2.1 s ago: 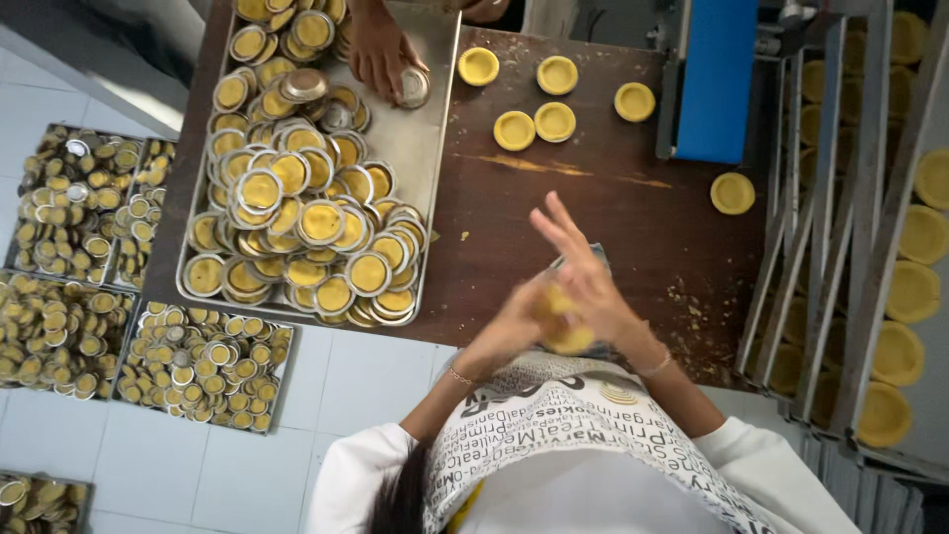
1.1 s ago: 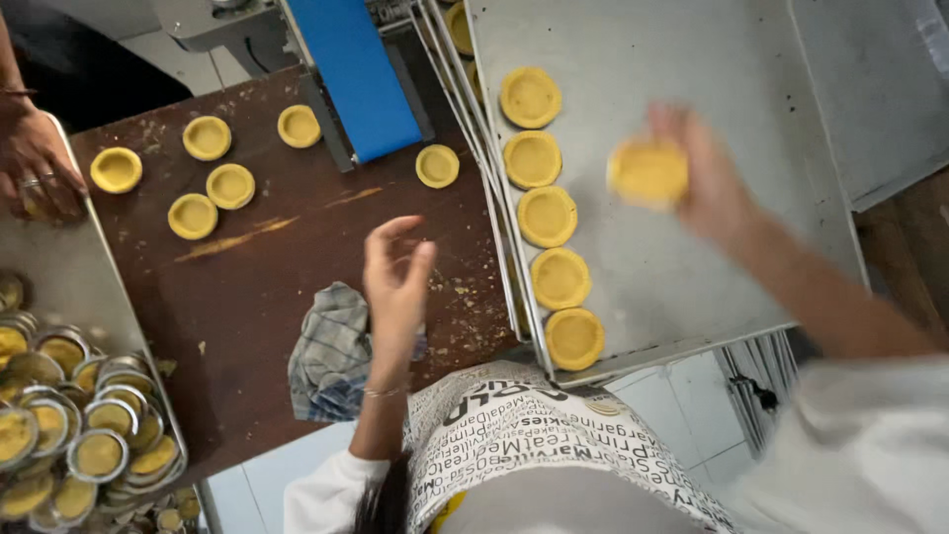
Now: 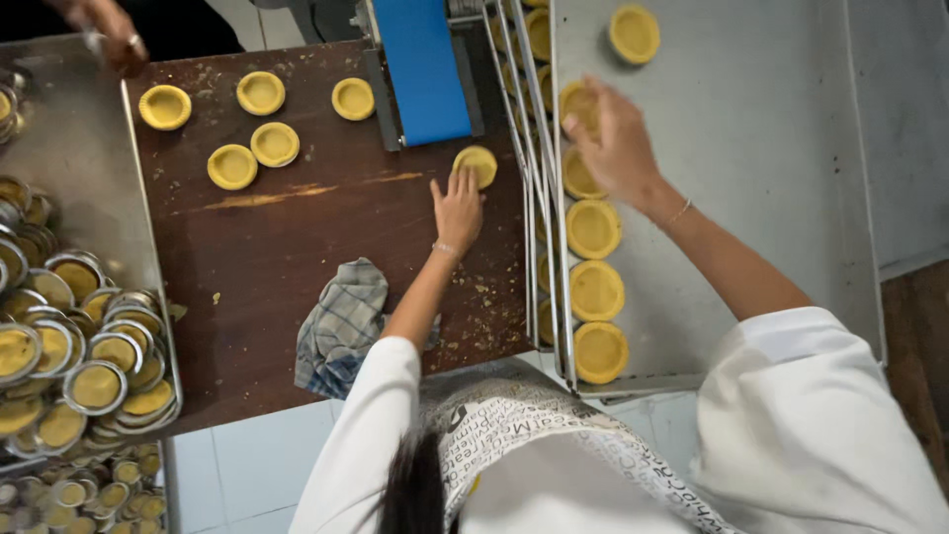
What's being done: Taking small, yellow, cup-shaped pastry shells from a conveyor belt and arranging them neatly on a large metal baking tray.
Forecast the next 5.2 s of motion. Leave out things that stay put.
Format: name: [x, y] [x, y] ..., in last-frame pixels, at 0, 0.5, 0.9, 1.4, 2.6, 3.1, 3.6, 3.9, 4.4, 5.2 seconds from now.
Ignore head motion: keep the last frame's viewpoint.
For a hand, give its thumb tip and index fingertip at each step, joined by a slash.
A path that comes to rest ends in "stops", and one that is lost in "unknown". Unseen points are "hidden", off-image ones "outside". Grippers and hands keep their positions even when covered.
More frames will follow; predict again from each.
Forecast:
yellow pastry shell: [635, 34] [592, 50] [580, 59] stops
yellow pastry shell: [474, 166] [428, 237] [423, 257] [244, 362] [714, 337] [733, 266] [617, 120] outside stops
yellow pastry shell: [274, 144] [274, 144] [274, 144] [274, 144] [274, 144] [274, 144] [274, 144] [274, 144] [300, 168] [483, 291]
yellow pastry shell: [231, 166] [231, 166] [231, 166] [231, 166] [231, 166] [231, 166] [231, 166] [231, 166] [242, 237] [335, 245]
left hand: [483, 197]/[472, 167] [436, 240]/[403, 231] [420, 258]/[415, 237] [352, 356]/[336, 316] [477, 243]/[485, 243] [414, 255]/[420, 251] [340, 299]/[344, 291] [291, 247]/[282, 236] [290, 267]/[274, 250] [340, 240]/[329, 227]
right hand: [568, 114]/[582, 78] [564, 57]/[582, 16] [467, 193]/[465, 160] [256, 370]/[275, 280] [738, 298]/[728, 288] [679, 308]/[721, 270] unknown

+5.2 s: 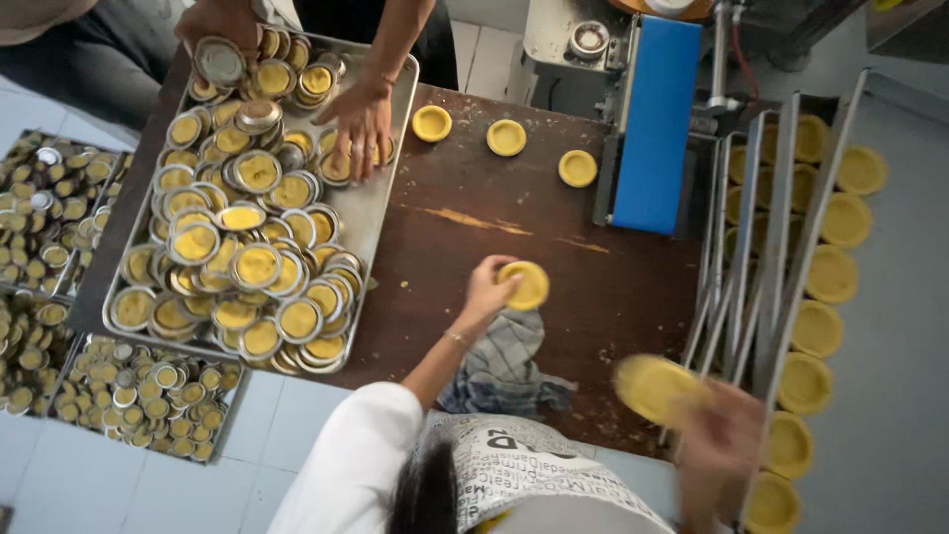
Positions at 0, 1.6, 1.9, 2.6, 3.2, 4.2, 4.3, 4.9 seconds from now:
yellow pastry shell: [657, 389] hidden hidden [947, 225] hidden hidden hidden hidden
yellow pastry shell: [522, 285] [486, 293] [476, 289] [495, 316] [503, 301] [856, 491] [861, 493] [849, 488]
yellow pastry shell: hidden hidden hidden hidden [643, 253] [643, 253] [643, 253] [600, 280]
left hand: [520, 279]/[515, 264] [482, 290]/[475, 278] [468, 286]/[464, 273] [485, 308]/[481, 297] [493, 295]/[488, 284] [632, 338]/[630, 311] [590, 310]/[584, 291] [596, 280]/[581, 263]
right hand: [687, 397]/[717, 389] [909, 297]/[918, 311] unknown

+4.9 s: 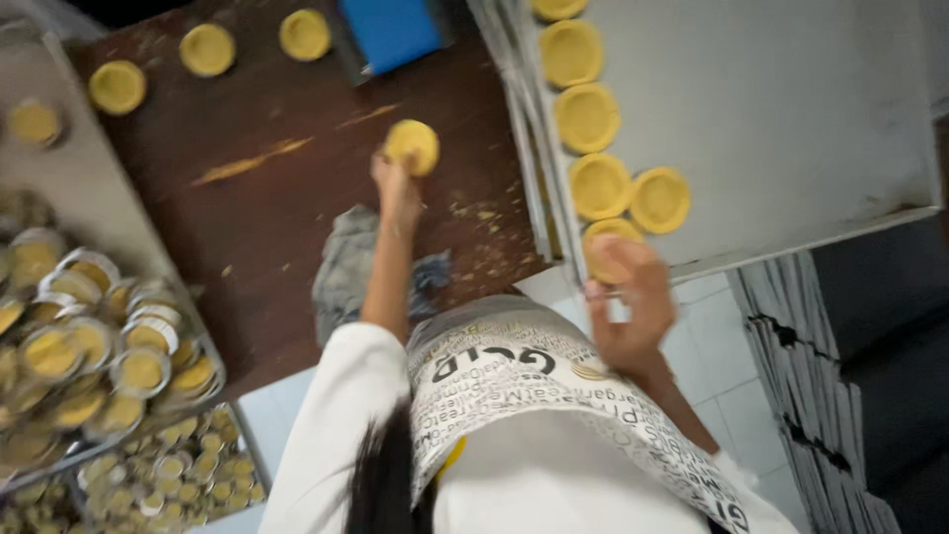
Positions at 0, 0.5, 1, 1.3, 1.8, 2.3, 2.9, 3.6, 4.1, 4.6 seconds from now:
yellow pastry shell: [411, 147] [315, 377] [344, 360] [419, 297] [648, 214] [669, 126] [648, 143] stops
yellow pastry shell: hidden hidden hidden hidden [420, 35] [420, 35] [390, 149] [519, 231] [697, 153] [670, 46]
left hand: [415, 148]/[393, 141] [371, 355]/[364, 309] [381, 344]/[373, 307] [448, 292]/[438, 265] [487, 202]/[458, 167] [388, 163]/[374, 151] [422, 166]/[416, 155] [579, 251]/[555, 208] [621, 202]/[645, 179] [621, 201]/[636, 163]
right hand: [577, 284]/[584, 250] [296, 377]/[281, 285] [317, 378]/[326, 261] [403, 342]/[412, 229] [659, 155]/[615, 138] [645, 167]/[663, 120] [455, 269]/[445, 240] [521, 273]/[521, 159] [675, 101]/[669, 97] [632, 96]/[638, 45]

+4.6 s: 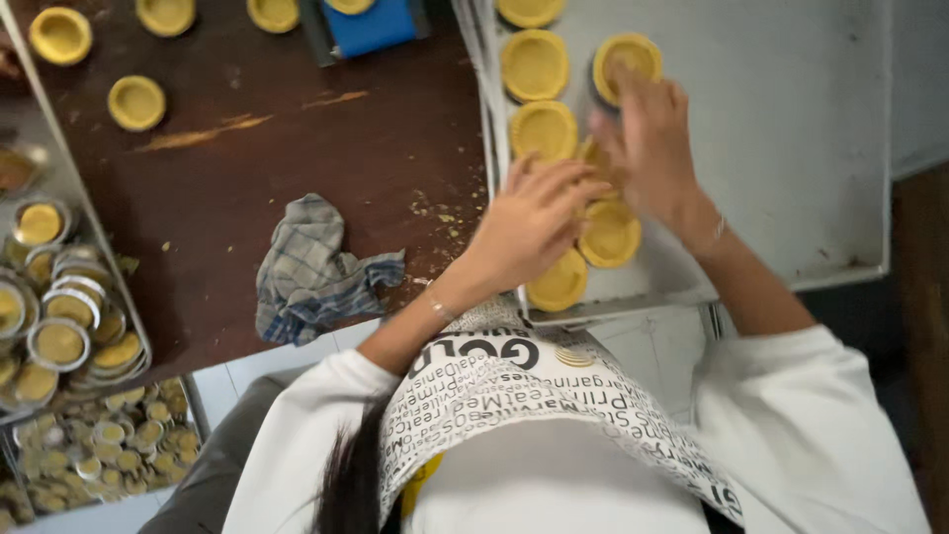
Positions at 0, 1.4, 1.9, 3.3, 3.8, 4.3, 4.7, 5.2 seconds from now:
yellow pastry shell: [627, 68] hidden [594, 100] stops
yellow pastry shell: [136, 102] [212, 251] [238, 243] [688, 184] [660, 201] stops
yellow pastry shell: [166, 12] [281, 172] [294, 213] [669, 273] [655, 272] stops
yellow pastry shell: [350, 3] [350, 3] [350, 3] [350, 3] [367, 106] [378, 171] [381, 191] [403, 238]
left hand: [576, 219]/[593, 183] [238, 252]/[205, 221] [239, 257]/[231, 227] [618, 203]/[655, 207] [429, 112]/[453, 103] [377, 209]/[387, 183] [371, 199]/[355, 176] [400, 232]/[395, 219]
right hand: [597, 113]/[611, 59] [282, 157]/[289, 112] [305, 218]/[312, 198] [634, 300]/[640, 279] [646, 290]/[644, 266] [455, 311]/[457, 286] [426, 311]/[427, 289] [515, 283]/[508, 265]

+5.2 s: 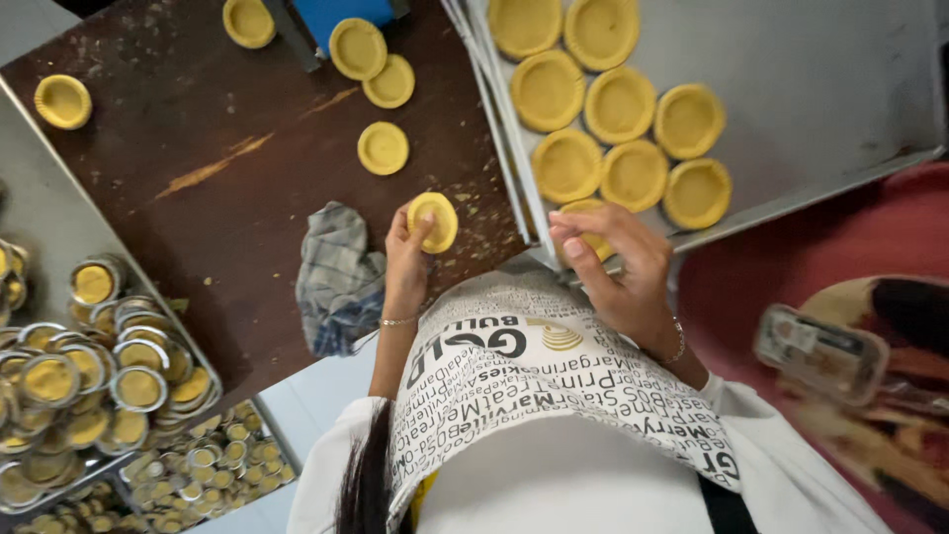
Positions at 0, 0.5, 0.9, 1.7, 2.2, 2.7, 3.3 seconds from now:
yellow pastry shell: [432, 223] [544, 244] [598, 258] [585, 211] [622, 213] [695, 36] [679, 48]
yellow pastry shell: [383, 147] [383, 147] [383, 147] [383, 147] [383, 147] [381, 146] [382, 166]
left hand: [428, 217]/[420, 206] [544, 234]/[529, 199] [608, 252]/[600, 222] [604, 202]/[597, 168] [644, 207]/[633, 164] [374, 150]/[340, 138] [384, 174]/[361, 160]
right hand: [566, 236]/[554, 220] [542, 276]/[547, 177] [554, 273]/[554, 150] [566, 251]/[569, 131] [578, 224]/[576, 116] outside [623, 97]/[640, 49]

